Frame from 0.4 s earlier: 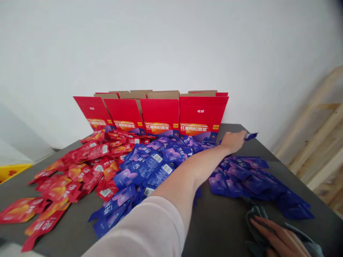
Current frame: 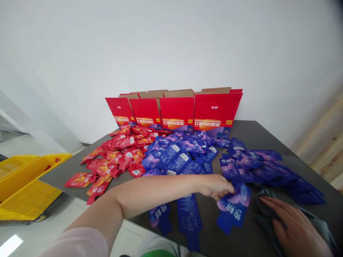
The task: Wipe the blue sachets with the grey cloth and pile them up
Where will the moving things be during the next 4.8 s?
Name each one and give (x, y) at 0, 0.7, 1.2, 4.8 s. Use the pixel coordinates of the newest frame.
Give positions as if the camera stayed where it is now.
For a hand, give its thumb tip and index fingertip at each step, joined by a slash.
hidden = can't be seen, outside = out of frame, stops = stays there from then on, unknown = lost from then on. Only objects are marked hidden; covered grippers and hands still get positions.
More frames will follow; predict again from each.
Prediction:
grey cloth: (284, 221) (271, 224) (252, 218) (268, 211)
blue sachet: (234, 206) (223, 207) (230, 198) hidden
left hand: (240, 194)/(236, 193) (225, 256)/(222, 228) (228, 254)/(219, 238) (241, 150)/(245, 149)
right hand: (273, 219)/(261, 201) (237, 211)/(218, 197) (236, 229)/(212, 215) (273, 213)/(261, 195)

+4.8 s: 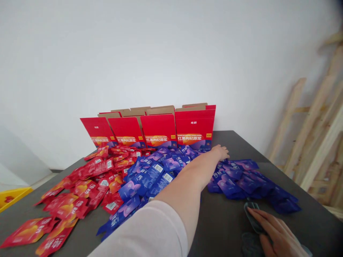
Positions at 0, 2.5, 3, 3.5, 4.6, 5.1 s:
grey cloth: (258, 228) hidden hidden hidden (250, 243) (252, 245)
blue sachet: hidden outside outside (218, 233) (218, 235) (215, 240)
left hand: (225, 162)/(228, 159) outside outside (210, 254)/(213, 228) outside outside

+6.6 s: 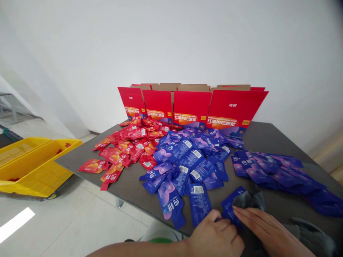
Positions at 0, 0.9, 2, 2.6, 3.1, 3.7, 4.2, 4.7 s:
grey cloth: (273, 225) (277, 219) (291, 233) (291, 233) (288, 232) (274, 223) (266, 228) (262, 225)
blue sachet: (235, 206) (242, 207) hidden hidden hidden hidden hidden hidden
blue sachet: (200, 203) (200, 203) (200, 203) (206, 219) (235, 236) (238, 216) (227, 212) (232, 214)
left hand: (240, 248)/(231, 244) (247, 220)/(239, 186) (248, 166)/(264, 168) (194, 203)/(211, 202) (234, 221)/(239, 224) (226, 255)/(228, 243) outside/(230, 252) outside/(229, 253)
right hand: (260, 234)/(232, 215) (273, 214)/(266, 199) (281, 158)/(281, 156) (282, 175)/(277, 172) (275, 238)/(286, 209) (275, 236)/(266, 210) (250, 240)/(225, 218) (259, 217)/(254, 198)

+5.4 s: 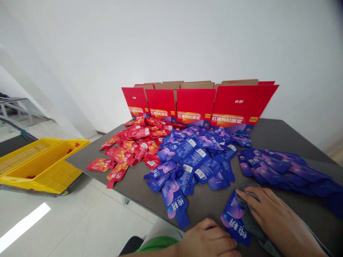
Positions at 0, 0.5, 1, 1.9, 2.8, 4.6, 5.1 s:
grey cloth: (263, 225) (273, 226) (274, 230) (305, 246) stops
blue sachet: (237, 218) (241, 216) (240, 212) (245, 207) (268, 176) hidden hidden
blue sachet: (207, 171) (207, 171) (207, 171) (207, 171) (204, 168) (242, 233) (248, 234)
left hand: outside/(237, 255) (251, 255)/(235, 221) (244, 241)/(236, 206) (239, 212)/(239, 203) (211, 181)/(210, 168) (229, 219)/(233, 207) (224, 216)/(224, 210)
right hand: (253, 206)/(237, 193) (265, 218)/(259, 203) (267, 218)/(250, 198) (252, 204)/(245, 200) (278, 177)/(268, 176) unknown

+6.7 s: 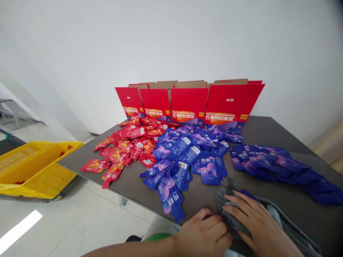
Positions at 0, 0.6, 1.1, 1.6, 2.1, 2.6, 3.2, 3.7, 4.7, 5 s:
grey cloth: (263, 221) (269, 220) (277, 219) (283, 209) (286, 211) (283, 210) (280, 214) (270, 222) (238, 213) (255, 207)
blue sachet: (241, 203) (240, 212) (244, 210) (250, 209) (255, 154) hidden hidden hidden hidden hidden
blue sachet: (209, 171) (209, 171) (209, 171) (209, 171) (209, 171) (209, 171) (209, 172) (230, 206) (221, 201) (226, 203)
blue sachet: hidden hidden hidden hidden hidden hidden (221, 180) (209, 172) stops
left hand: (228, 248)/(226, 237) (229, 247)/(228, 236) (243, 242)/(232, 222) (234, 202)/(233, 199) (243, 157)/(252, 157) (228, 154)/(242, 156) (207, 176)/(209, 170) (222, 235)/(216, 218) (219, 239)/(216, 225) (220, 237)/(217, 223)
right hand: (239, 224)/(222, 211) (264, 222)/(252, 199) (267, 210)/(259, 194) (271, 210)/(267, 194) (272, 208)/(266, 193) (269, 210)/(266, 194) (269, 209)/(263, 194) (259, 216)/(249, 193) (242, 225)/(215, 209) (263, 214)/(248, 196)

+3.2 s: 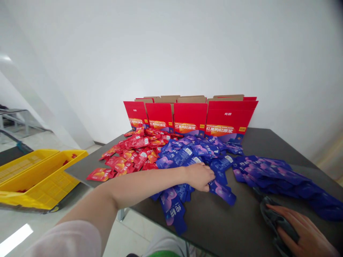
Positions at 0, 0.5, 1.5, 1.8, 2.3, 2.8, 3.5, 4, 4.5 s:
grey cloth: (279, 225) (269, 230) (255, 229) (266, 224) (269, 228) (263, 229) (273, 226) (275, 230) (274, 229)
blue sachet: (210, 182) (231, 216) (223, 212) (227, 214) (225, 215) (220, 217) (243, 208) (255, 162) hidden
blue sachet: (222, 191) (210, 182) stops
left hand: (209, 187)/(211, 181) (226, 252)/(220, 232) (223, 256)/(219, 241) (224, 254)/(221, 239) (223, 247)/(225, 227) (223, 248)/(225, 233) (228, 205)/(228, 202) (243, 162)/(255, 164) (229, 163)/(241, 168)
right hand: (275, 224)/(267, 207) (263, 230)/(251, 206) (247, 241)/(218, 222) (269, 230)/(252, 210) (264, 240)/(239, 214) (260, 244)/(230, 222) (268, 225)/(257, 205) (271, 224)/(258, 203) (268, 227)/(258, 205)

